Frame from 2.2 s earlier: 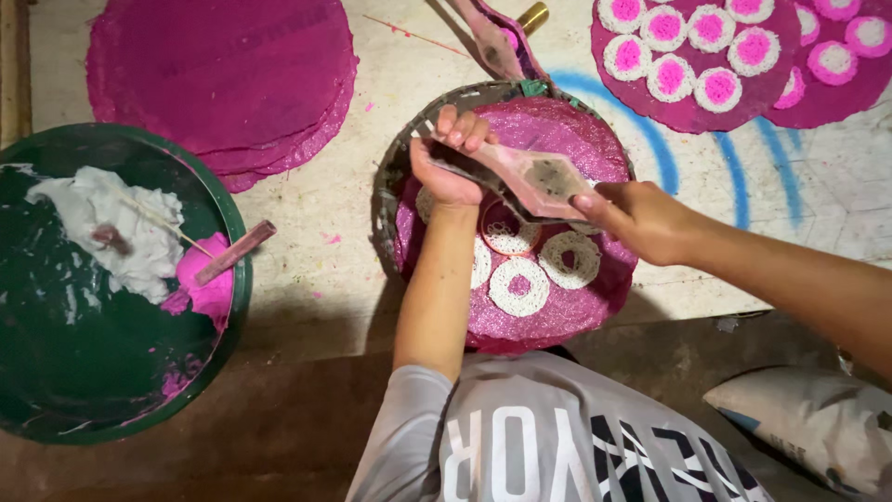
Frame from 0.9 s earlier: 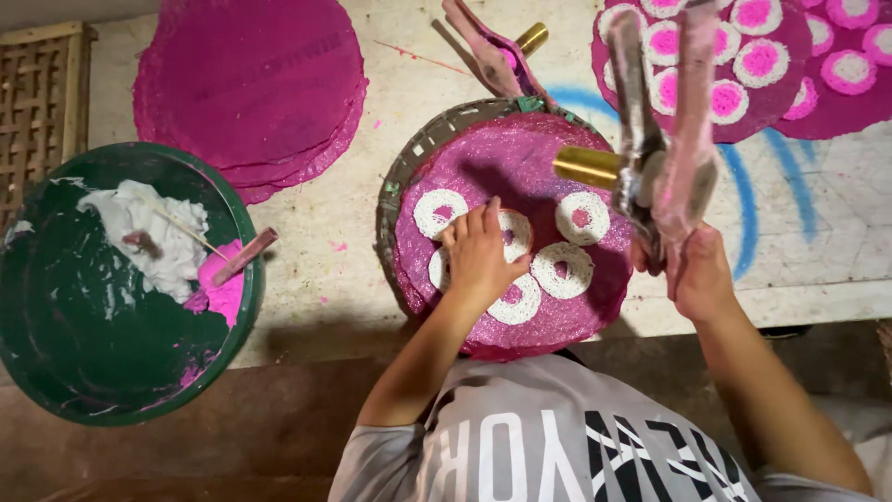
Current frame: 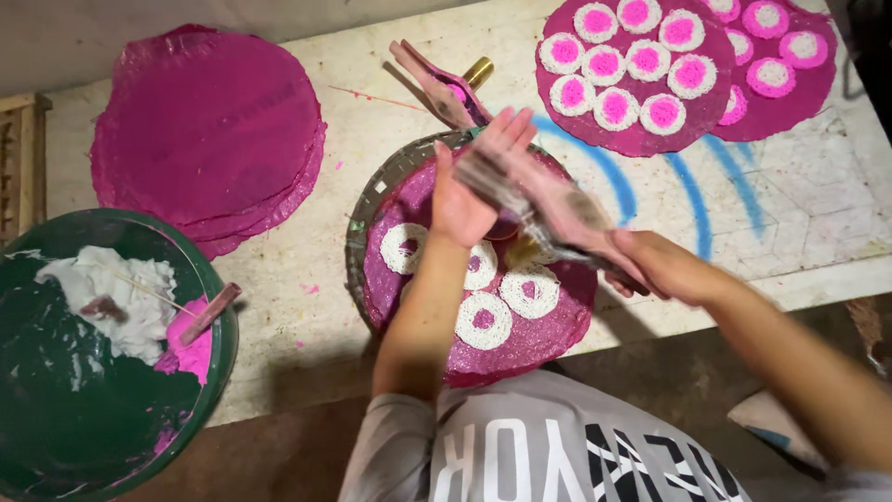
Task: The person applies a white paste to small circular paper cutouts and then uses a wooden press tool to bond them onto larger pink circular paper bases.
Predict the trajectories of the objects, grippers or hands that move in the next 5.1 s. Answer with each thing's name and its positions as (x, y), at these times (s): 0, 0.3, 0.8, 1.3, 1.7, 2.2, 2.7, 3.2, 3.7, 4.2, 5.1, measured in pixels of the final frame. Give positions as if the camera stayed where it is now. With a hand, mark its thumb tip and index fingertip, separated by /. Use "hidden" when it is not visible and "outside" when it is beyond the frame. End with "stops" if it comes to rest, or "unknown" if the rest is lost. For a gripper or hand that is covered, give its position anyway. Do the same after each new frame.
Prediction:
wooden press with brass nozzle for white paste: (564, 216) (506, 181) (510, 179) (519, 189) (644, 172) (714, 213) (725, 215) (712, 208) (623, 442) (441, 498) outside
thin red ring mold: (489, 229) (493, 218) (493, 218) (493, 218) (496, 200) (489, 204) (496, 205) (447, 181) (407, 154) stops
wooden spatula for white paste: (103, 308) (103, 308) (103, 308) (103, 308) (103, 308) (103, 308) (103, 308) (103, 308) (103, 308) (103, 308) (86, 271)
left hand: (444, 146)/(497, 128) (375, 144)/(412, 155) (399, 149)/(421, 163) (405, 148)/(431, 161) (513, 220)/(520, 194) (508, 222)/(497, 176) (512, 230)/(481, 172) (491, 208)/(451, 138) (592, 477)/(597, 438) (405, 501)/(404, 481) (23, 391)/outside
right hand: (620, 231)/(622, 285) (543, 186)/(569, 225) (539, 185)/(568, 199) (556, 192)/(570, 211) (696, 205)/(649, 239) (752, 262)/(680, 273) (759, 262)/(686, 269) (726, 259)/(689, 283) (693, 444)/(669, 364) outside (85, 261)/(97, 252)

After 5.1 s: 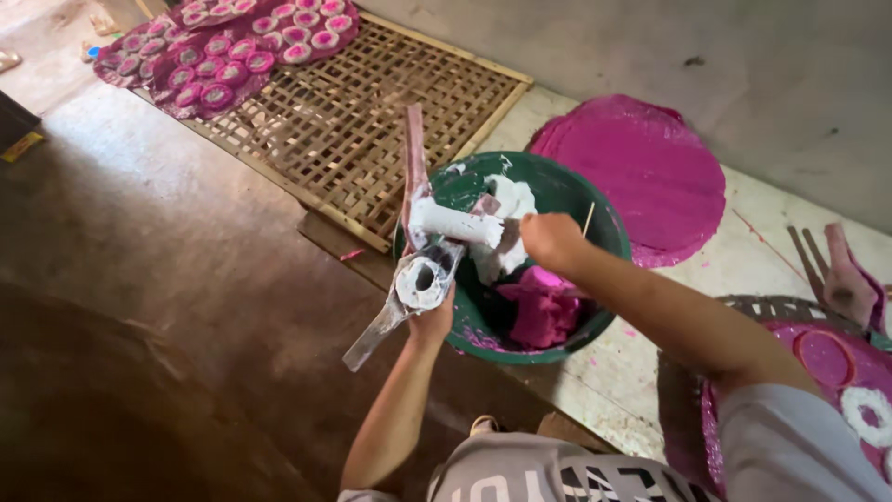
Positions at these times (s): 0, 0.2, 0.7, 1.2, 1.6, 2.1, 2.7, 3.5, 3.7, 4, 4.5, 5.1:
wooden press with brass nozzle for white paste: (426, 258) (425, 262) (425, 274) (427, 273) (428, 274) (429, 274) (425, 271) (427, 267) (425, 260) (398, 233) (485, 278) (487, 287)
wooden spatula for white paste: (513, 233) (518, 224) hidden hidden hidden hidden hidden hidden hidden (547, 248) (558, 295) (561, 309)
left hand: (450, 274)/(437, 252) (454, 277)/(442, 256) (456, 284)/(444, 264) (456, 281)/(443, 259) (456, 282)/(441, 260) (456, 282)/(440, 259) (453, 285)/(441, 268) (453, 273)/(439, 253) (453, 261)/(435, 241) (413, 234)/(390, 213) (493, 306)/(488, 258) (489, 307)/(476, 252)
right hand: (529, 230)/(533, 229) (546, 236)/(547, 233) (509, 259)/(510, 245) (505, 278)/(506, 277) (508, 279)/(511, 277) (490, 276)/(485, 267) (491, 276)/(492, 268) (492, 252)/(494, 247) (484, 281)/(489, 280) (576, 249)/(560, 256) (524, 319)/(524, 297) (543, 328)/(529, 307)

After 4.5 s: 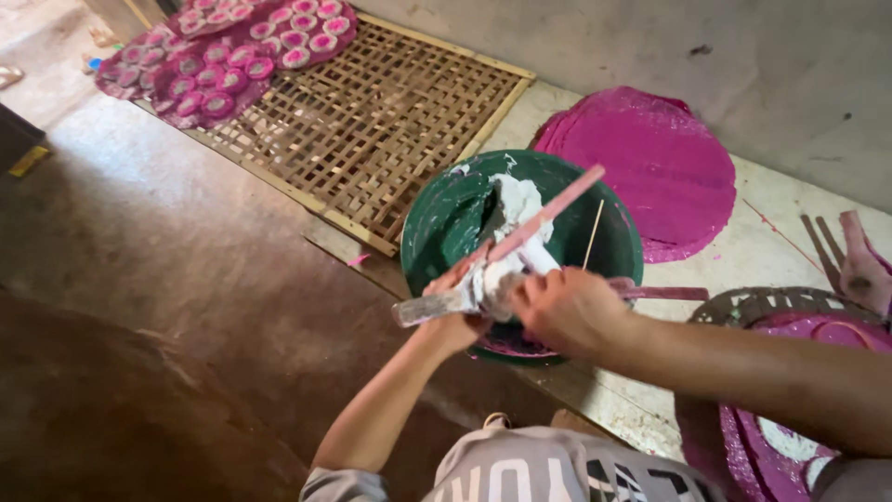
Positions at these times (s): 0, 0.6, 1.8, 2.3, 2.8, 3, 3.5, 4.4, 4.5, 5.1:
wooden press with brass nozzle for white paste: (491, 275) (493, 283) (443, 269) (471, 277) (433, 230) (422, 228) (374, 214) (778, 422) (812, 480) outside
wooden spatula for white paste: (564, 290) (567, 304) (558, 289) (538, 288) (500, 284) (524, 276) (542, 247) (553, 233) stops
left hand: (499, 302)/(494, 254) (495, 303)/(481, 249) (464, 295)/(453, 255) (488, 289)/(469, 238) (450, 242)/(423, 208) (443, 242)/(415, 210) (401, 238)/(393, 225) (727, 406)/(726, 412) (756, 494)/(745, 458) (835, 483)/(872, 454)
right hand: (531, 315)/(530, 293) (550, 323)/(535, 303) (610, 313)/(591, 294) (517, 301)/(514, 290) (511, 305)/(489, 267) (534, 292)/(511, 266) (570, 273)/(543, 247) outside outside outside

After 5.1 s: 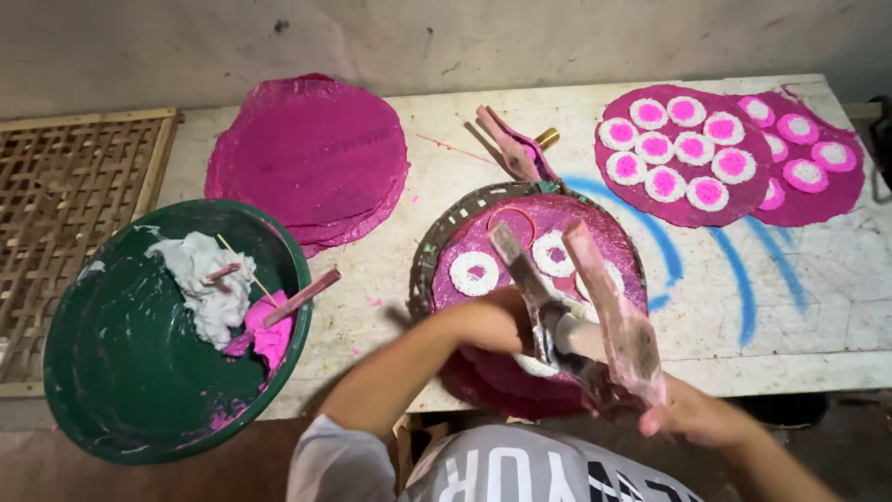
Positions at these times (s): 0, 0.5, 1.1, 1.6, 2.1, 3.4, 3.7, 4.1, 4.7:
wooden press with brass nozzle for white paste: (592, 342) (667, 329) (613, 314) (628, 299) (620, 287) (438, 233) (430, 236) (435, 224) (499, 250)
round basket tray lined with pink sheets: (530, 296) (526, 299) (529, 291) (523, 289) (524, 303) (509, 293) stops
left hand: (537, 328)/(557, 283) (418, 267)/(422, 253) (476, 338)/(433, 275) (486, 312)/(442, 243) (430, 313)/(432, 299) (378, 235)/(401, 226) (380, 236)/(399, 230) (390, 214)/(409, 215) (448, 241)/(471, 240)
right hand: (647, 427)/(595, 374) (657, 429)/(647, 365) (617, 410)/(618, 355) (622, 405)/(634, 345) (625, 396)/(631, 336) (544, 286)/(561, 327) (513, 283)/(546, 342) (512, 273)/(524, 297) (604, 299)/(610, 337)

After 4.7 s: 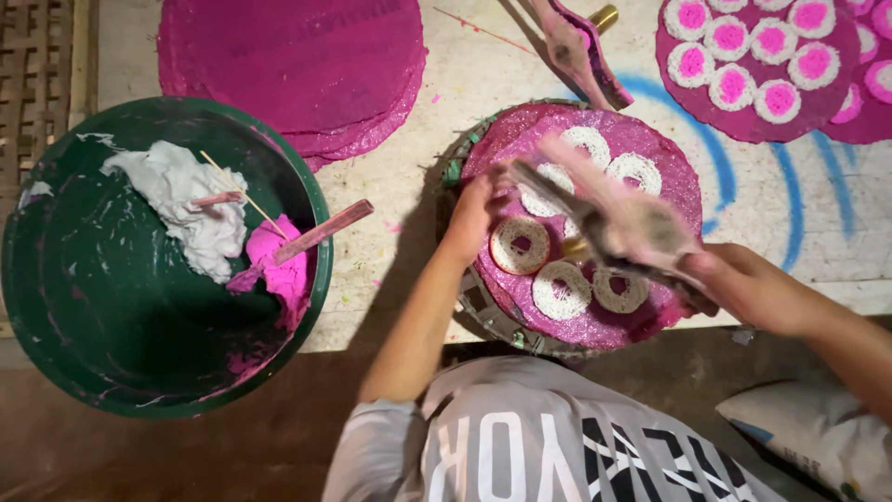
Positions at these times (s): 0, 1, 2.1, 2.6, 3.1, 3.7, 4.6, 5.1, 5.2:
wooden press with brass nozzle for white paste: (638, 237) (771, 291) (350, 103) stops
wooden press with brass nozzle for pink paste: (574, 47) (574, 47) (581, 47) outside (540, 205) (539, 204) (570, 155) (584, 144) (599, 135)
thin red ring mold: (519, 245) (519, 254) (374, 314) (370, 311) stops
left hand: (494, 169)/(519, 164) (520, 290)/(509, 210) (397, 334)/(336, 293) (409, 284)/(378, 249) (411, 141)/(444, 162) (434, 141)/(453, 166) (477, 88)/(484, 115) (484, 133)/(521, 169) (511, 154)/(500, 146)
right hand: (692, 253)/(682, 288) (808, 346)/(699, 323) (538, 51)/outside (580, 27)/(594, 42) (582, 212)/(588, 260) (575, 218)/(575, 228) (603, 173)/(611, 184) (621, 170)/(615, 189) (633, 166)/(621, 181)

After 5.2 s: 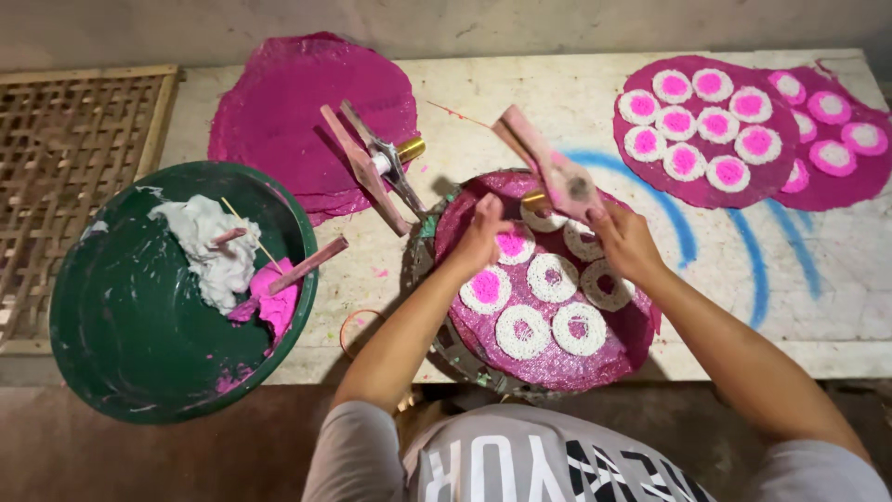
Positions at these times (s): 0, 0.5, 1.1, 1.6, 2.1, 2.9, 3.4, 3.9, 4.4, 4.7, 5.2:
wooden press with brass nozzle for pink paste: (569, 187) (442, 326) outside (151, 389) (194, 357) (172, 361) (154, 323) (174, 313) (187, 307) (213, 310) (190, 315)
wooden spatula for pink paste: (308, 265) (308, 265) (308, 265) (334, 244) (354, 229) (345, 281) (299, 261) (304, 282) (305, 280) (278, 302) (276, 255)
left hand: (497, 201)/(492, 200) (488, 334)/(502, 334) outside/(327, 482) (130, 470)/(178, 434) (234, 338)/(233, 321) (224, 346)/(208, 324) (183, 319)/(131, 281) (218, 326)/(181, 291) (214, 321)/(186, 282) (238, 325)/(202, 276) (220, 324)/(199, 291)
right hand: (594, 207)/(590, 225) (510, 337)/(510, 260) outside (204, 272)/(136, 280) (350, 255)/(326, 243) (337, 281)/(322, 296) (279, 271)/(272, 262) (273, 321)/(234, 297) (267, 322)/(232, 295) (222, 337)/(205, 316) (235, 312)/(206, 299)

